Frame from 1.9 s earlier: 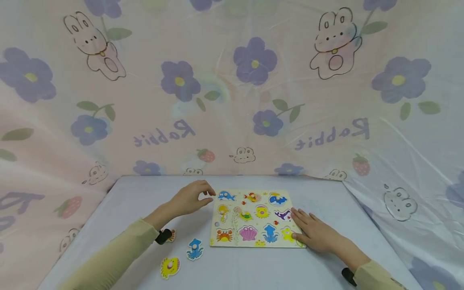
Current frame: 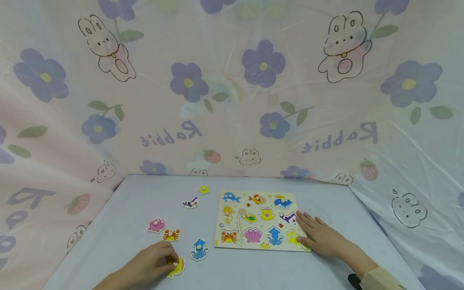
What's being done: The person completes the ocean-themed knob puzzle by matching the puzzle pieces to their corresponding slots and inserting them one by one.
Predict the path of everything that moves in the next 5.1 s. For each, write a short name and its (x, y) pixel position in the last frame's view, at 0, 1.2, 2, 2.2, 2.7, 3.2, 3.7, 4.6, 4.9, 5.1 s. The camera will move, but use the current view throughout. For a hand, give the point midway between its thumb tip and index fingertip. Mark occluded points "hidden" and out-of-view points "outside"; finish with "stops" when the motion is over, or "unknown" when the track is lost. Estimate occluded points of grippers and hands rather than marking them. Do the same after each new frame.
yellow pufferfish puzzle piece: (175, 267) (209, 231) (247, 215) (253, 216) (264, 212) stops
left hand: (179, 269) (212, 232) (250, 218) (256, 217) (267, 213) (270, 213) (270, 215) (271, 213) (267, 207) (258, 205)

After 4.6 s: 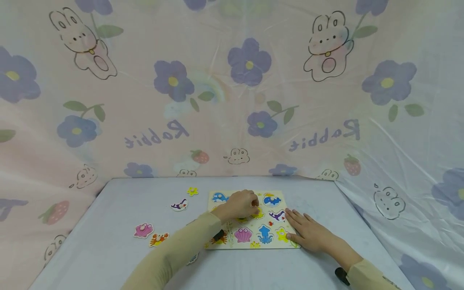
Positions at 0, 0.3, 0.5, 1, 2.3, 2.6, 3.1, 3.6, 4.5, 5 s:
purple whale puzzle piece: (179, 205) (179, 205) (179, 205) hidden (179, 204) (180, 205) (181, 204) (191, 200) (235, 204) (261, 209)
left hand: (260, 212) (257, 206) (248, 204) (215, 203) (182, 208) (183, 208) (183, 206) (195, 204) (239, 210) (265, 215)

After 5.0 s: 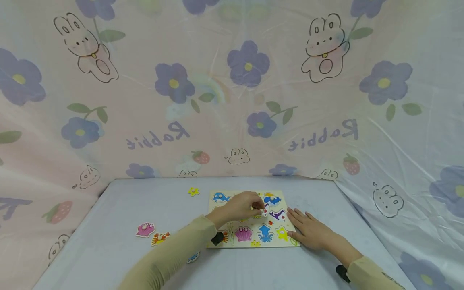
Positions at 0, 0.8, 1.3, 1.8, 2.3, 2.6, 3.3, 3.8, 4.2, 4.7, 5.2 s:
purple whale puzzle piece: (261, 209) (276, 213) stops
left hand: (265, 214) (279, 216) (283, 218) (284, 218) (284, 219) (284, 219) (276, 209) (246, 204) (216, 210) (182, 226) (163, 242)

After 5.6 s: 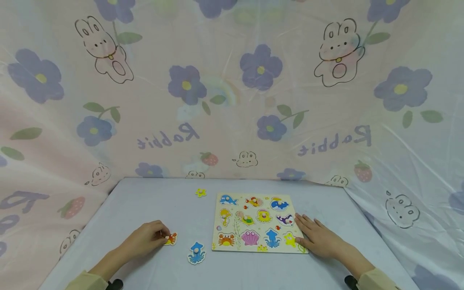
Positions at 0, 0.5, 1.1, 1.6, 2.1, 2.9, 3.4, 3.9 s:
orange crab puzzle piece: (169, 239) (171, 236) (190, 233) (209, 237) (222, 240) (226, 239) stops
left hand: (169, 241) (171, 238) (190, 235) (210, 240) (224, 245) (228, 242) (229, 241) (213, 227)

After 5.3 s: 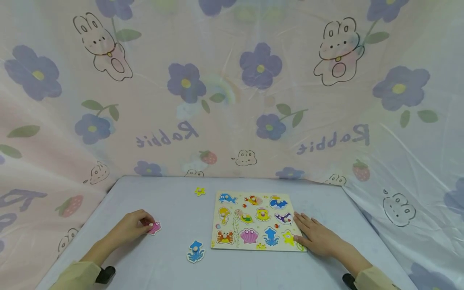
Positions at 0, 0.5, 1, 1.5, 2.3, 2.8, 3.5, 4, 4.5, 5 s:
pink shell puzzle piece: (152, 228) (153, 227) (164, 224) (183, 224) (221, 232) (240, 236) (250, 236) stops
left hand: (153, 228) (153, 228) (163, 225) (183, 225) (221, 233) (240, 237) (252, 237) (252, 238) (251, 238) (243, 229)

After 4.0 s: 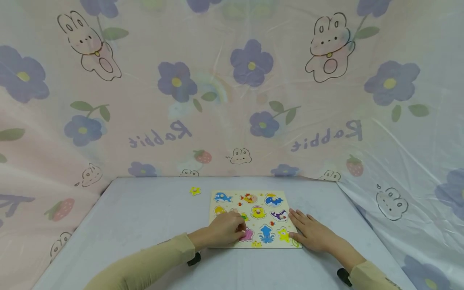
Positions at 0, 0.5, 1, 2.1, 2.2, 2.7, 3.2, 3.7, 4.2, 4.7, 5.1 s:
blue squid puzzle piece: (190, 253) (190, 253) (190, 253) (190, 253) (190, 253) (191, 253) (190, 252) (197, 246) (214, 240) (239, 236) (256, 236)
left hand: (247, 236) (247, 237) (238, 228) (193, 250) (193, 251) (193, 253) (192, 253) (198, 246) (215, 241) (240, 237) (257, 235)

